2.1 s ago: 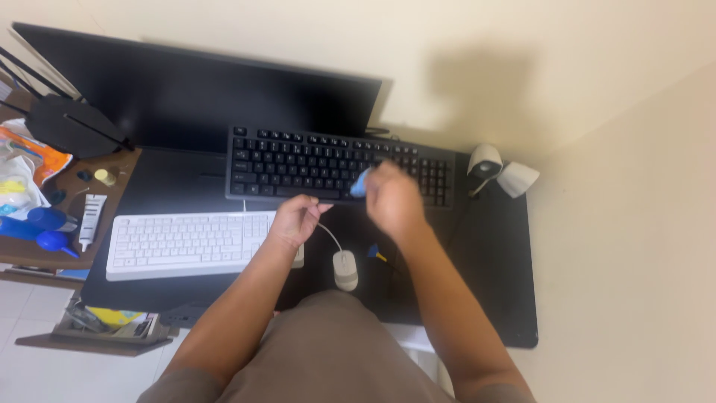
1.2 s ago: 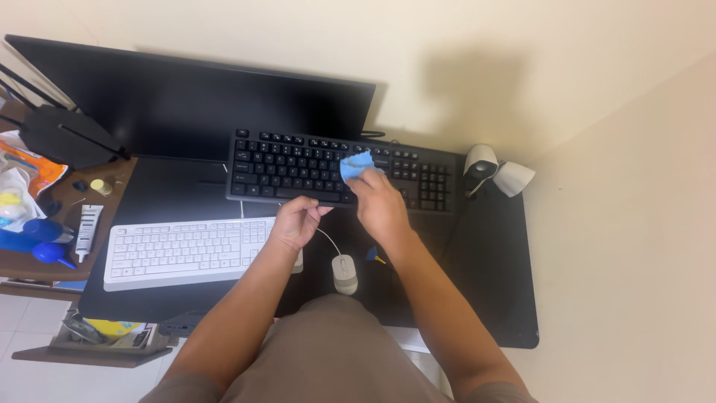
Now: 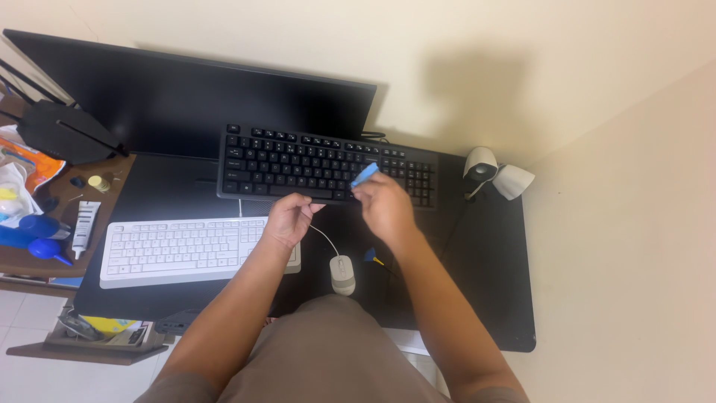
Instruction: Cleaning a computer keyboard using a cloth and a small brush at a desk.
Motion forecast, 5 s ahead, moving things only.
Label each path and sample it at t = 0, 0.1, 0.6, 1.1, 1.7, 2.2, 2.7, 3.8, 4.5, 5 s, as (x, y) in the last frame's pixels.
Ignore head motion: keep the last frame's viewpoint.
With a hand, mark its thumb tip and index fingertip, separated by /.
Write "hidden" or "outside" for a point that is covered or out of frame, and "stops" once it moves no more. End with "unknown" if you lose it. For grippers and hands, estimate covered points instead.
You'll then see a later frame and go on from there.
black keyboard: (329, 168) (329, 168) (336, 175) (326, 174) (334, 177) (338, 175) (323, 166) (318, 166) (315, 173) (326, 168)
blue cleaning cloth: (364, 175) (365, 172) (372, 179) (359, 187) (352, 189) (329, 178) (354, 194) (356, 185) (377, 215) (393, 237)
small blue and yellow brush: (374, 259) (374, 259) (374, 259) (374, 259) (374, 259) (374, 259) (374, 259) (374, 259) (374, 259) (388, 236)
left hand: (306, 199)/(311, 198) (306, 197)/(312, 195) (311, 204)/(315, 204) (304, 201)/(311, 200) (311, 204)/(321, 198) (312, 203)/(316, 202) (296, 195)/(300, 195) (284, 192)/(293, 181) (284, 204)/(290, 197) (298, 201)/(297, 203)
right hand: (361, 190)/(355, 187) (367, 183)/(360, 181) (373, 192)/(369, 189) (358, 204)/(355, 205) (349, 194)/(348, 192) (328, 203)/(329, 206) (365, 195)/(366, 193) (367, 192)/(361, 191) (388, 266)/(393, 249) (397, 251)/(399, 248)

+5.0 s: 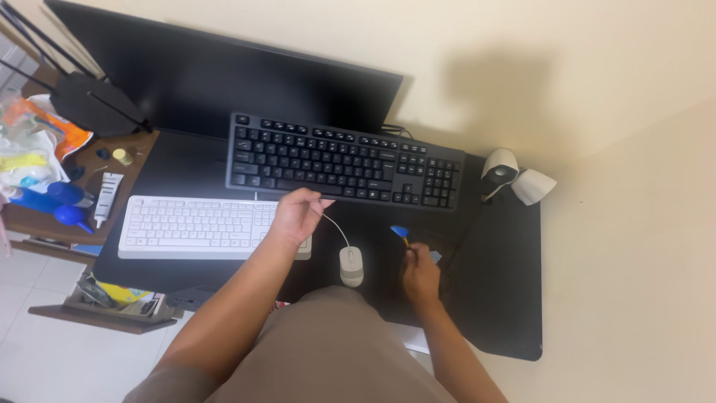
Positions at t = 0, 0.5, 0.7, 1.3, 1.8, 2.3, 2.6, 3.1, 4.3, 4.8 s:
black keyboard: (345, 162) (365, 163) (357, 159) (351, 162) (325, 164) (326, 164) (313, 153) (312, 147) stops
small blue and yellow brush: (404, 237) (278, 168) (343, 172) (280, 165) (350, 184) (378, 161) (369, 198) (375, 192) (388, 188) (396, 182)
left hand: (314, 193)/(312, 195) (329, 179)/(340, 174) (329, 190)/(337, 176) (311, 178)/(332, 178) (308, 195)/(314, 189) (304, 194)/(306, 192) (297, 186)/(297, 184) (293, 179)/(294, 178) (286, 176)/(296, 160) (289, 175)/(296, 156)
right hand: (409, 252)/(411, 249) (298, 177)/(298, 174) (365, 180)/(365, 178) (299, 179)/(300, 171) (367, 195)/(369, 193) (389, 178)/(392, 174) (384, 205)/(382, 206) (386, 204)/(385, 204) (395, 201)/(398, 205) (401, 197)/(404, 201)

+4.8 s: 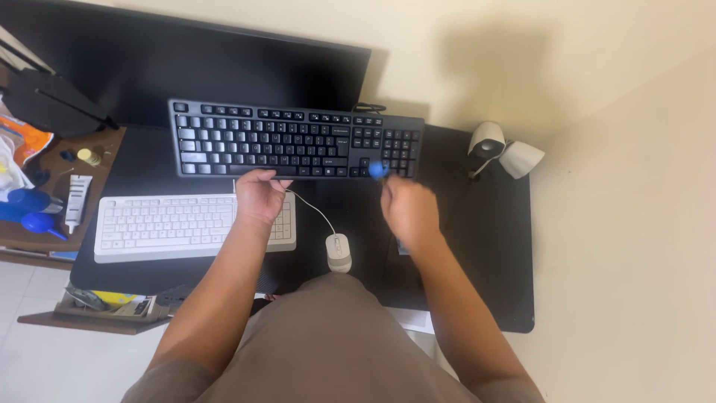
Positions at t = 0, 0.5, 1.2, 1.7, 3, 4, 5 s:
black keyboard: (296, 141) (291, 140) (301, 131) (290, 125) (291, 115) (282, 113) (288, 119)
small blue and yellow brush: (380, 175) (382, 179) (366, 258) (366, 258) (429, 129) (427, 122) (404, 135)
left hand: (269, 172)/(276, 151) (266, 169)/(274, 156) (271, 159)/(276, 146) (313, 164)/(322, 148) (317, 161)/(316, 159) stops
right hand: (387, 189)/(391, 193) (391, 193)/(392, 195) (448, 188)/(419, 172) (412, 182)/(405, 173) (432, 153)/(437, 136) (430, 141)/(432, 147) (409, 153)/(411, 161)

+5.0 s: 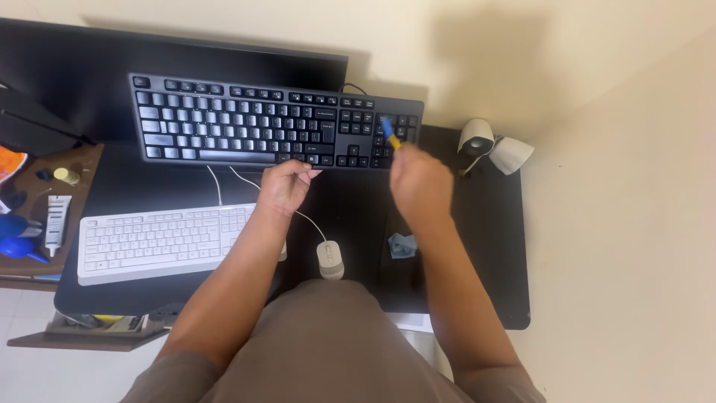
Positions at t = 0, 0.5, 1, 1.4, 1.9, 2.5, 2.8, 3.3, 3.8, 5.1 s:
black keyboard: (279, 124) (282, 124) (288, 119) (293, 121) (286, 116) (291, 115) (295, 118) (292, 115) (304, 115) (308, 133)
small blue and yellow brush: (390, 134) (364, 160) (347, 190) (335, 180) (341, 187) (338, 162) (340, 183) (337, 190) (343, 177) (433, 191)
left hand: (304, 165)/(303, 164) (308, 164)/(311, 155) (316, 161)/(316, 158) (322, 163)/(318, 162) (322, 164)/(318, 166) (325, 166)/(321, 165) (329, 168)/(326, 166) (325, 169)/(323, 169) (333, 169)/(332, 164) (268, 157)/(331, 131)
right hand: (399, 153)/(400, 161) (375, 179)/(376, 184) (360, 202)/(364, 210) (352, 195)/(351, 198) (356, 200)/(360, 208) (351, 183)/(353, 185) (354, 195)/(359, 203) (353, 201)/(356, 208) (356, 192)/(361, 200) (438, 196)/(414, 195)

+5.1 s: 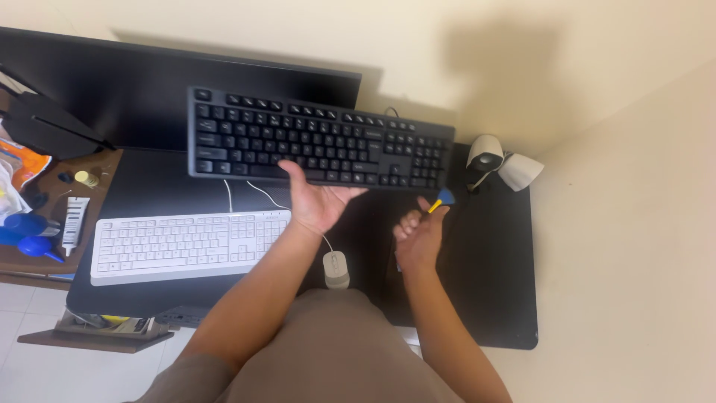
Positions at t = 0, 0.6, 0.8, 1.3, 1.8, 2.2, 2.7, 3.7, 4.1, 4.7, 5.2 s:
black keyboard: (320, 140) (375, 146) (366, 141) (372, 138) (374, 138) (371, 139) (372, 138) (365, 136) (369, 131) (369, 133) (362, 133)
small blue and yellow brush: (441, 200) (478, 204) (501, 208) (384, 161) (377, 162) (375, 160) (372, 176) (354, 162) (339, 178) (341, 151) (363, 149)
left hand: (282, 161)/(342, 138) (325, 185)/(337, 158) (323, 181)/(338, 163) (330, 175)/(325, 183) (329, 175)/(325, 185) (330, 176)/(345, 168) (330, 174)/(343, 170) (327, 176)/(339, 168) (327, 175)/(333, 175) (326, 179)/(327, 178) (324, 177)/(333, 169)
right hand: (445, 206)/(421, 203) (465, 184)/(450, 192) (493, 198)/(474, 199) (395, 183)/(393, 168) (384, 181)/(382, 173) (384, 176)/(381, 169) (380, 191)/(376, 181) (370, 175)/(360, 163) (354, 187)/(344, 178) (368, 175)/(353, 153) (378, 164)/(372, 148)

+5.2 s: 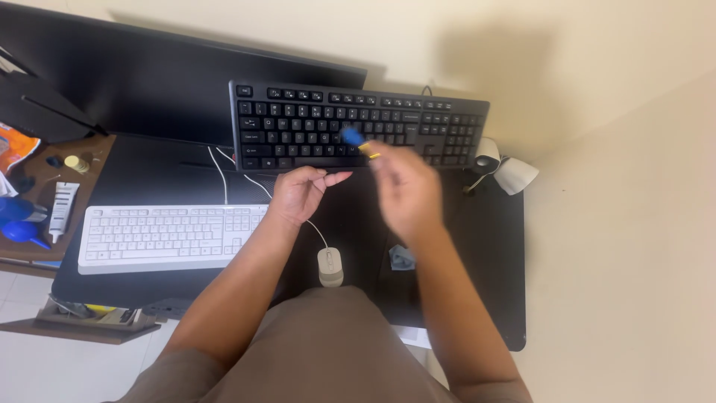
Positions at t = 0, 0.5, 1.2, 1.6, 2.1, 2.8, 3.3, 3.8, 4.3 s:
black keyboard: (358, 128) (355, 129) (348, 146) (361, 185) (355, 196) (367, 199) (377, 187) (380, 190) (387, 162)
small blue and yellow brush: (360, 143) (347, 150) (483, 171) (473, 196) (459, 207) (453, 209) (491, 196) (503, 176) (511, 145)
left hand: (319, 172)/(329, 164) (318, 170)/(325, 168) (291, 182)/(294, 185) (291, 190)/(292, 159) (275, 179)/(273, 174) (297, 185)/(288, 174) (287, 153)/(301, 171) (273, 150)/(305, 161) (294, 134)/(317, 140)
right hand: (376, 159)/(370, 143) (371, 167)/(355, 153) (465, 186)/(466, 174) (443, 207)/(449, 197) (439, 213)/(442, 205) (434, 215)/(439, 208) (472, 192)/(473, 196) (481, 169)/(489, 183) (489, 171)/(494, 152)

